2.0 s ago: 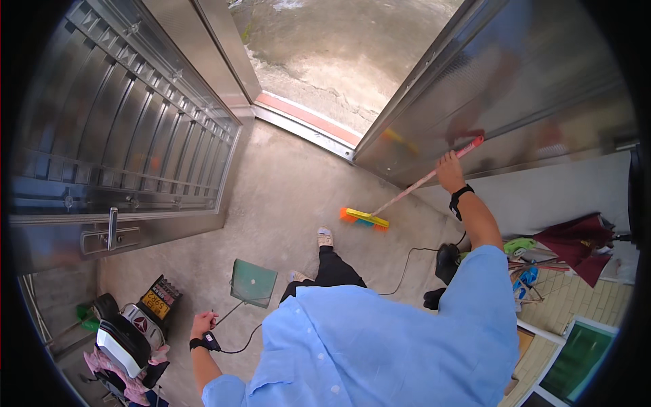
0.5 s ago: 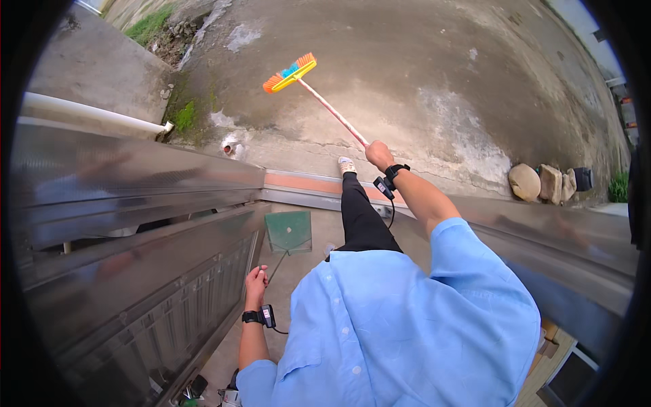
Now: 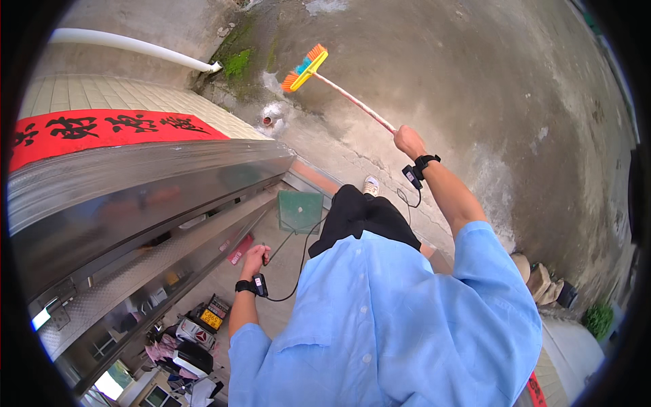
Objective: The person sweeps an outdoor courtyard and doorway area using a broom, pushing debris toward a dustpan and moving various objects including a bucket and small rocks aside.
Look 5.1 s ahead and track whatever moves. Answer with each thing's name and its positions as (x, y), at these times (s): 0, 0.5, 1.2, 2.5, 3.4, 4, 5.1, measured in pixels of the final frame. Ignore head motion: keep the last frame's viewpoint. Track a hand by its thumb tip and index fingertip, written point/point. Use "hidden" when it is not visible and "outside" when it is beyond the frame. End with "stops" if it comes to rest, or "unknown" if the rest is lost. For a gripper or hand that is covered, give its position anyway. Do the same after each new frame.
broom with orange and yellow head and red handle: (307, 69) (270, 64) (393, 48) (223, 49) (195, 38) outside outside
green long-handled dustpan: (300, 212) (303, 171) (355, 143) (302, 83) (328, 29) (311, 50) (312, 35)
left hand: (263, 246)/(269, 250) (283, 214)/(290, 216) (347, 186)/(352, 184) (332, 99)/(336, 96) (349, 42)/(352, 39) (326, 60)/(328, 59) (316, 51)/(315, 52)
right hand: (397, 134)/(401, 137) (359, 66)/(365, 67) (493, 38)/(499, 41) outside outside outside outside

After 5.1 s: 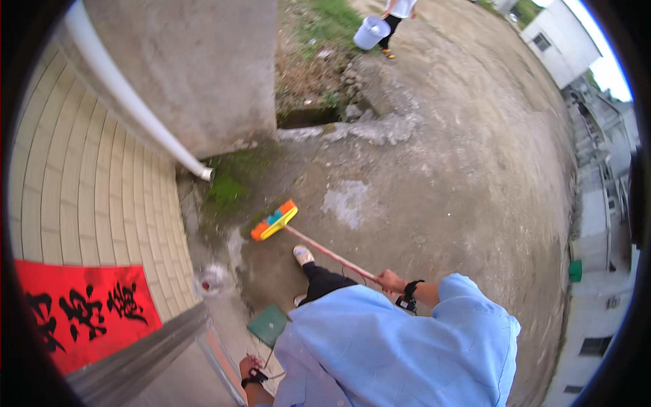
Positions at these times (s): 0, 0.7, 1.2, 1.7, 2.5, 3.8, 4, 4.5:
broom with orange and yellow head and red handle: (277, 222) (312, 129) (319, 216) (323, 180) (322, 196) (392, 114) (389, 121) (393, 138)
green long-handled dustpan: (270, 327) (264, 272) (263, 277) (256, 301) (254, 301) (287, 211) (284, 209) (293, 224)
left hand: (257, 357)/(255, 355) (239, 308)/(244, 314) (227, 300)/(232, 305) (234, 316)/(239, 318) (234, 315)/(235, 318) (240, 248)/(240, 259) (238, 243)/(237, 252) (246, 250)/(245, 258)
right hand: (376, 278)/(380, 285) (358, 209)/(356, 215) (379, 303)/(380, 311) (372, 262)/(369, 267) (380, 306)/(375, 305) (423, 185)/(422, 192) (439, 209)/(437, 217) (427, 217)/(429, 227)

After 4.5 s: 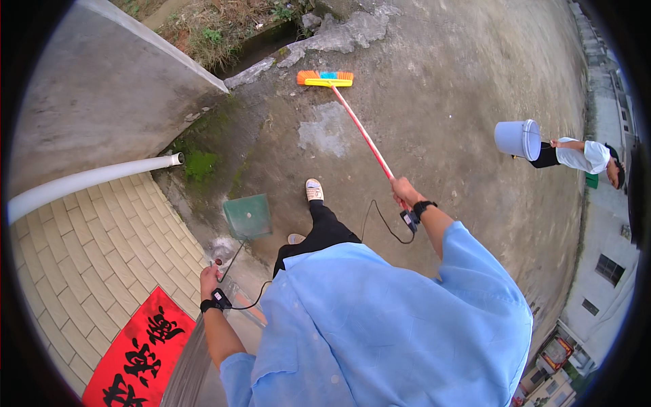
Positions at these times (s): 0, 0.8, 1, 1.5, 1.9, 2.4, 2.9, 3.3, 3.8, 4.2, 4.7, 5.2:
broom with orange and yellow head and red handle: (328, 80) (323, 101) (304, 126) (263, 130) (224, 162) (242, 157) (178, 213) (166, 219) (173, 243) (139, 242) (184, 227) (250, 225)
green long-handled dustpan: (247, 218) (250, 223) (238, 219) (222, 238) (214, 251) (235, 256) (262, 279) (267, 289) (255, 290) (250, 282) (269, 285) (315, 285)
left hand: (214, 265)/(216, 273) (218, 267)/(221, 274) (215, 260)/(217, 266) (209, 268)/(212, 276) (211, 274)/(213, 282) (233, 297)/(237, 300) (264, 316)/(269, 317) (271, 324)/(277, 324) (272, 316)/(278, 317) (279, 303)/(283, 303) (287, 303)/(295, 303) (346, 294)/(352, 292)
right hand: (392, 179)/(395, 192) (383, 204)/(388, 215) (385, 249)/(385, 262) (335, 225)/(343, 235) (338, 257)/(345, 268) (356, 212)/(369, 223) (301, 192)/(318, 187) (251, 188)/(266, 189) (278, 216)/(296, 217) (224, 225)/(237, 230) (267, 192)/(282, 194) (332, 154)/(348, 143)

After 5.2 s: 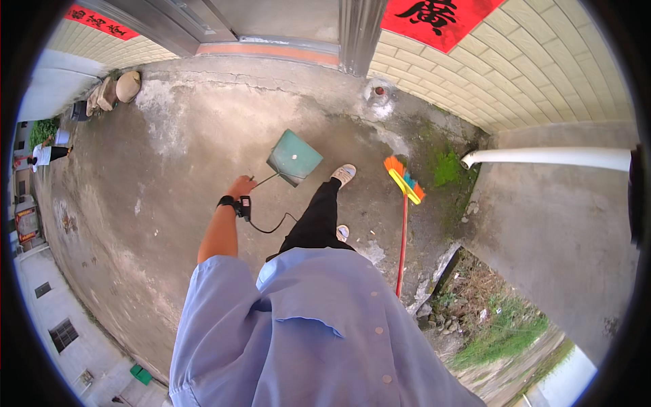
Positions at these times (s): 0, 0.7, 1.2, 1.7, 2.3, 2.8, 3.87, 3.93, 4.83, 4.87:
broom with orange and yellow head and red handle: (404, 182) (421, 121) (377, 158) (446, 134) (471, 135) (453, 146) (463, 204) (468, 205) (494, 176) (493, 174)
green long-handled dustpan: (294, 158) (238, 249) (228, 250) (276, 201) (332, 187) (312, 227) (286, 272) (288, 271) (335, 248) (338, 246)
left hand: (258, 181)/(253, 183) (201, 259)/(202, 266) (202, 261)/(203, 266) (221, 240)/(221, 246) (262, 219)/(260, 228) (263, 252)/(262, 260) (252, 291)/(252, 296) (251, 293)/(251, 298) (284, 276)/(281, 281) (286, 275)/(284, 280)
right hand: (396, 306)/(393, 319) (406, 227)/(405, 236) (391, 287)/(389, 301) (441, 237)/(436, 239) (465, 247)/(463, 243) (457, 278)/(452, 274) (434, 305)/(429, 304) (437, 298)/(431, 298) (465, 270)/(459, 271) (465, 267)/(460, 267)

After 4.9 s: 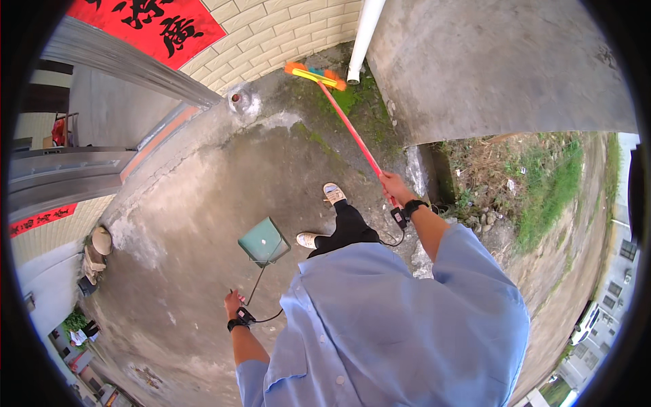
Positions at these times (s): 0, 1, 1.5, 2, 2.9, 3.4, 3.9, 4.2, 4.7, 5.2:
broom with orange and yellow head and red handle: (316, 77) (306, 62) (325, 54) (340, 61) (344, 54) (308, 64) (275, 145) (270, 110) (291, 190) (282, 200)
green long-handled dustpan: (263, 243) (270, 231) (273, 239) (274, 224) (273, 227) (276, 230) (277, 238) (284, 264) (302, 296) (319, 312)
left hand: (235, 289)/(238, 294) (241, 277)/(244, 283) (242, 284)/(245, 291) (238, 276)/(240, 282) (239, 274)/(241, 279) (250, 279)/(252, 286) (256, 285)/(261, 291) (278, 316)/(279, 318) (307, 328)/(309, 330) (321, 335)/(325, 336)
right hand: (382, 175)/(378, 179) (380, 164)/(375, 164) (363, 162)/(358, 164) (362, 160)/(358, 163) (377, 165)/(377, 171) (390, 155)/(388, 153) (404, 216)/(399, 215) (386, 180)/(382, 181) (403, 220)/(407, 225) (385, 234)/(384, 233)

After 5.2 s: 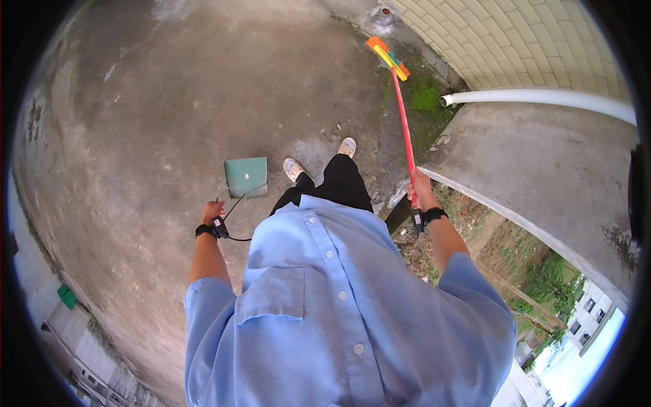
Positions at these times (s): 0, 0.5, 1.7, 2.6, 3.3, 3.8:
broom with orange and yellow head and red handle: (390, 61) (299, 94) (261, 154) (219, 284) (229, 208) (152, 223)
green long-handled dustpan: (246, 177) (232, 200) (240, 244) (281, 298) (244, 283) (231, 269)
left hand: (222, 201)/(222, 207) (215, 232)/(215, 238) (250, 286)/(249, 286) (288, 328)/(285, 326) (258, 299)/(259, 297) (247, 286)/(246, 284)
right hand: (412, 171)/(408, 171) (375, 221)/(370, 218) (405, 151)/(411, 148) (261, 229)/(267, 220) (327, 239)/(343, 243) (214, 214)/(226, 215)

